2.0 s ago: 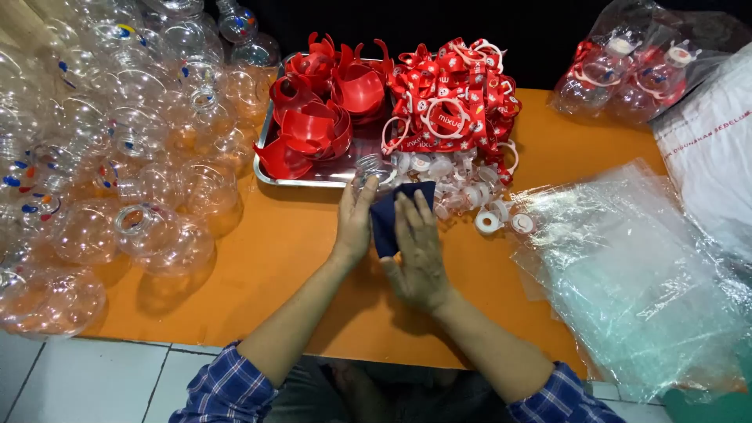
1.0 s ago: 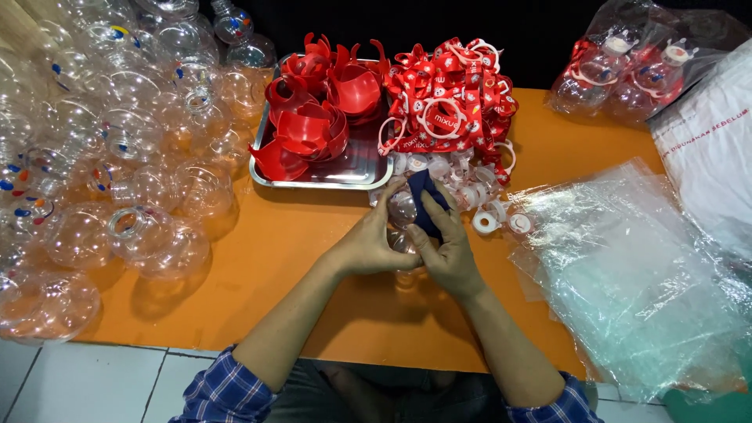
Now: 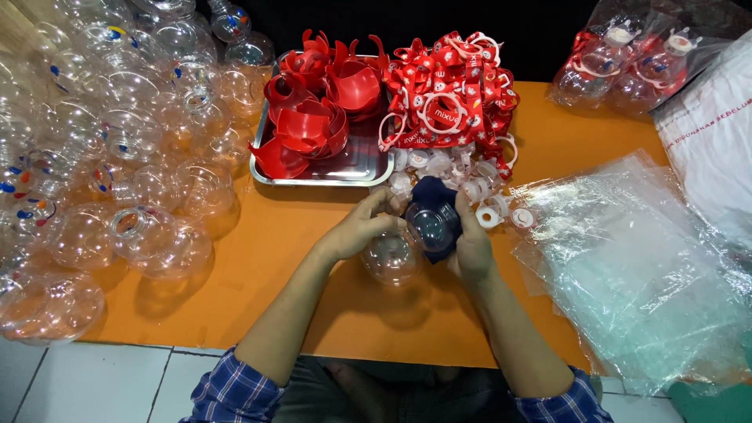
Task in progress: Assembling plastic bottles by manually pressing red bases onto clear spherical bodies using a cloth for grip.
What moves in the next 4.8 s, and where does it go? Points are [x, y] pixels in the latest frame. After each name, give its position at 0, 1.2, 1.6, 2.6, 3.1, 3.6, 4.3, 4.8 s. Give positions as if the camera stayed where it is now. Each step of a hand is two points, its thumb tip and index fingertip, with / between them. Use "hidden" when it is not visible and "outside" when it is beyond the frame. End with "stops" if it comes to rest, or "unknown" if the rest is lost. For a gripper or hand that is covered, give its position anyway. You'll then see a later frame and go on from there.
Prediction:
clear snowman-shaped plastic bottle: [409, 240] [389, 229] [393, 210] [396, 209] stops
navy blue cloth: [435, 216] [417, 205] [421, 210] [431, 208] [420, 218] [416, 216] [433, 207] [435, 212]
left hand: [407, 223]/[403, 210] [392, 197]/[391, 198] [371, 189]/[379, 187] [367, 193]/[385, 189] [380, 205]/[389, 187] [383, 202]/[389, 189] [379, 202]/[386, 187] [374, 200]/[389, 191]
right hand: [457, 196]/[431, 186] [410, 230]/[404, 211] [412, 239]/[409, 211] [438, 224]/[433, 199] [409, 235]/[411, 220] [419, 233]/[410, 218] [431, 214]/[424, 213] [428, 224]/[425, 211]

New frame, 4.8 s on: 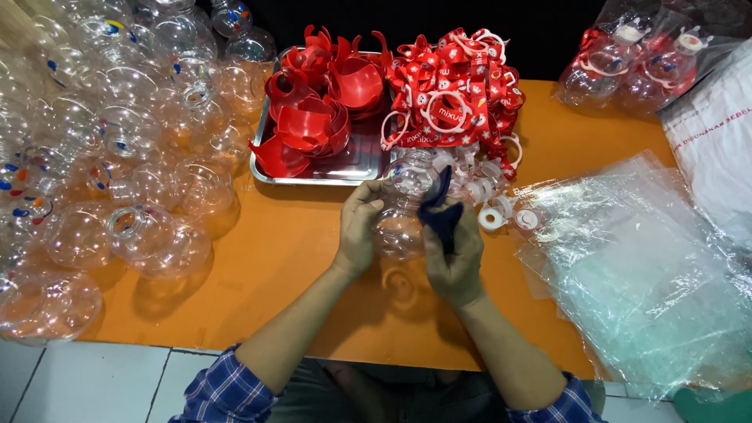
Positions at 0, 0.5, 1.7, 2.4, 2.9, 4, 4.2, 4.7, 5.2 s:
clear snowman-shaped plastic bottle: [403, 209] [405, 206] [407, 210] [415, 207] [411, 206] [421, 197] [420, 198] [422, 201] [420, 196]
navy blue cloth: [439, 214] [425, 219] [446, 208] [448, 210] [446, 213] [441, 209] [435, 214] [461, 211] [454, 211]
left hand: [378, 201]/[392, 192] [389, 207]/[396, 194] [385, 205]/[399, 196] [420, 234]/[411, 187] [404, 221]/[403, 186] [427, 242]/[407, 176] [426, 240]/[403, 176] [390, 211]/[413, 182] [380, 188]/[399, 173]
right hand: [433, 226]/[430, 213] [418, 232]/[408, 216] [438, 221]/[434, 212] [437, 230]/[436, 212] [425, 236]/[447, 202] [436, 226]/[426, 210] [428, 228]/[419, 212] [459, 222]/[453, 203] [452, 237]/[443, 206]

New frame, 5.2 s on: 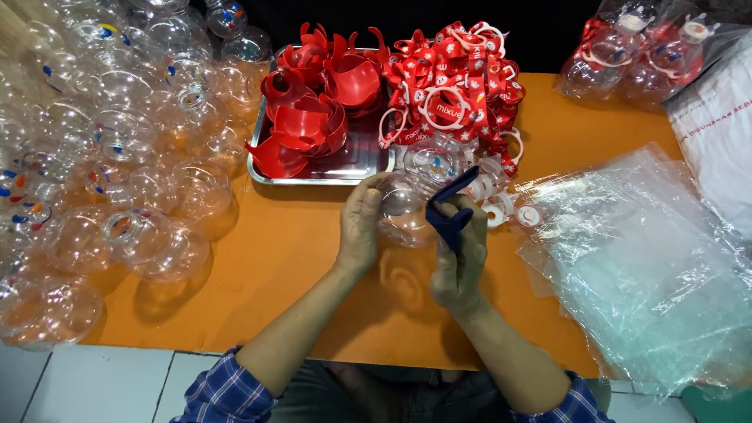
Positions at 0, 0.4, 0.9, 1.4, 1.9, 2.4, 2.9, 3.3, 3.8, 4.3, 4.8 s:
clear snowman-shaped plastic bottle: [415, 195] [413, 199] [415, 201] [408, 209] [405, 224] [418, 246] [414, 261] [391, 219] [388, 201] [370, 193] [382, 192]
navy blue cloth: [449, 210] [436, 214] [448, 207] [453, 195] [431, 200] [452, 198] [430, 216] [391, 223] [382, 226] [377, 223] [409, 209]
left hand: [373, 189]/[393, 172] [407, 211]/[393, 181] [372, 185]/[392, 186] [410, 221]/[407, 196] [422, 241]/[418, 213] [419, 242]/[434, 216] [423, 242]/[429, 242] [373, 200]/[387, 195] [360, 197]/[379, 183] [343, 186]/[366, 181] [356, 194]/[376, 181]
right hand: [447, 236]/[438, 206] [436, 240]/[425, 212] [451, 229]/[437, 209] [452, 211]/[439, 185] [417, 243]/[409, 219] [455, 216]/[441, 191] [429, 227]/[427, 222] [386, 261]/[383, 230] [365, 264]/[374, 208] [366, 253]/[355, 219] [383, 245]/[405, 189]

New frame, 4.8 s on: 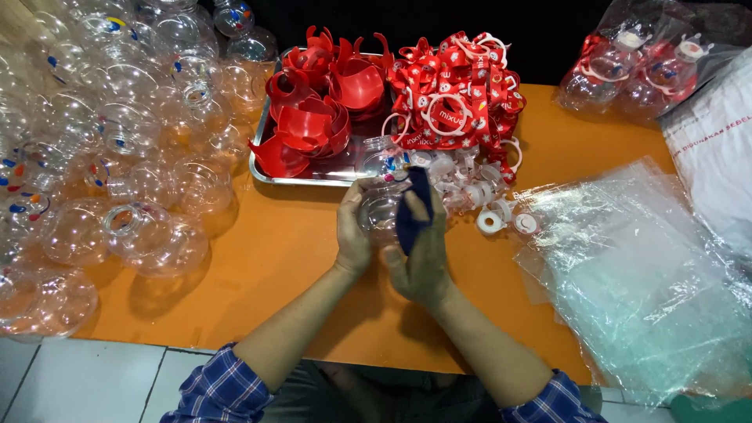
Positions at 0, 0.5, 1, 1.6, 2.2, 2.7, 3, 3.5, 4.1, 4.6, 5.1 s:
clear snowman-shaped plastic bottle: [385, 194] [370, 187] [396, 197] [404, 205] [402, 206] [404, 199] [400, 202] [379, 191] [393, 201] [392, 203] [394, 208]
navy blue cloth: [412, 211] [388, 217] [434, 202] [442, 212] [436, 207] [425, 209] [440, 192] [401, 210] [417, 213] [425, 204] [430, 212]
left hand: [359, 195]/[379, 183] [337, 180]/[366, 166] [376, 186]/[393, 174] [399, 208]/[397, 181] [404, 210]/[401, 190] [395, 197]/[399, 196] [403, 203]/[397, 183] [377, 184]/[384, 179] [388, 204]/[392, 188] [395, 211]/[389, 182] [410, 228]/[380, 178]
right hand: [385, 245]/[409, 191] [375, 247]/[374, 205] [397, 234]/[428, 183] [389, 245]/[430, 193] [377, 254]/[422, 191] [387, 238]/[420, 194] [438, 211]/[442, 181] [402, 235]/[397, 201] [420, 229]/[413, 205] [429, 218]/[412, 202] [439, 200]/[417, 210]

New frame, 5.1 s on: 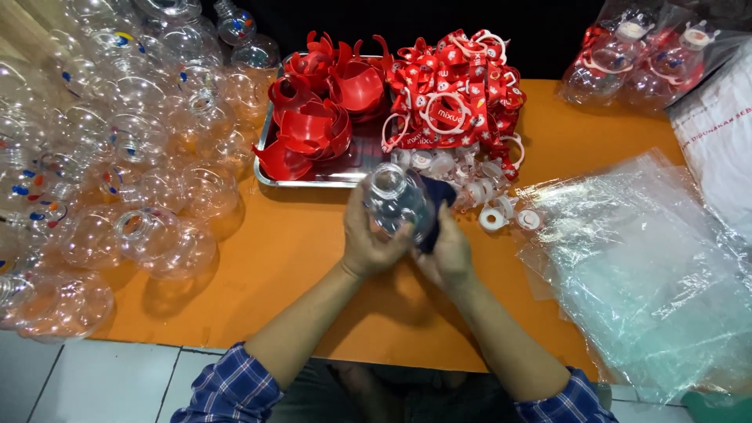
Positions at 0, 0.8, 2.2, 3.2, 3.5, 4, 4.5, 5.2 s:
clear snowman-shaped plastic bottle: [396, 206] [401, 203] [397, 209] [389, 216] stops
navy blue cloth: [434, 209] [435, 200] [457, 196] [459, 198] [460, 200] [449, 248] [388, 305] [388, 304]
left hand: [412, 225]/[382, 176] [406, 220]/[396, 190] [430, 243]/[387, 191] [421, 253]/[380, 198] [388, 249]/[347, 193] [421, 307]/[399, 261] [381, 299]/[385, 301] [387, 298]/[387, 291]
right hand: [442, 197]/[420, 208] [416, 215]/[411, 217] [489, 196]/[467, 187] [497, 182]/[476, 182] [497, 183]/[479, 179] [481, 227]/[466, 217] [421, 281]/[432, 257] [392, 298]/[386, 292]

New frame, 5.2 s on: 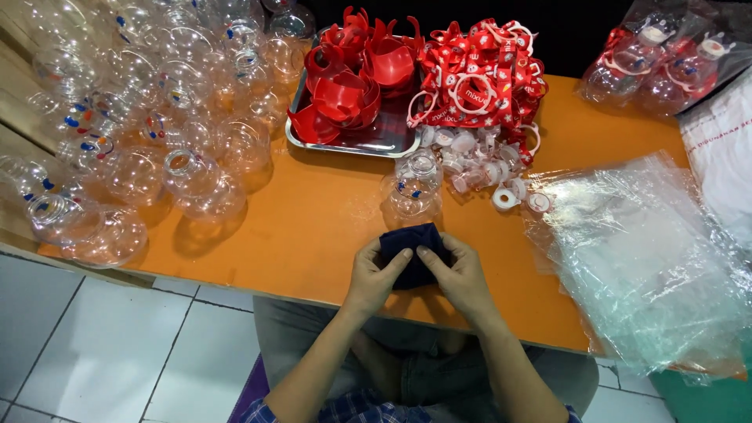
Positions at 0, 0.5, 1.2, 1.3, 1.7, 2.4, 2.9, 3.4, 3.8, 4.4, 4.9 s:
navy blue cloth: [412, 254] [415, 260] [359, 242] [360, 239] [402, 203] [458, 233] [553, 225] [500, 245] [567, 199] [482, 186] [525, 170]
red curved plastic base: [313, 127] [313, 127] [322, 126] [320, 122] [329, 148] [441, 259] [501, 245] [478, 257] [524, 213] [507, 203] [494, 196]
left hand: [411, 249]/[411, 243] [366, 203]/[362, 199] [303, 126]/[305, 126] [299, 123]/[301, 119] [294, 174]/[299, 179] [438, 282]/[451, 291] [485, 264]/[480, 234] [467, 212]/[480, 222] [527, 221]/[535, 214] [485, 217]/[480, 226] [500, 207]/[504, 213]
right hand: [417, 248]/[412, 242] [414, 258]/[399, 254] [354, 235]/[356, 246] [357, 233]/[359, 243] [415, 215]/[414, 200] [462, 257]/[455, 222] [561, 234]/[522, 229] [503, 256]/[502, 218] [574, 205]/[564, 186] [478, 188]/[473, 162] [528, 175]/[501, 186]

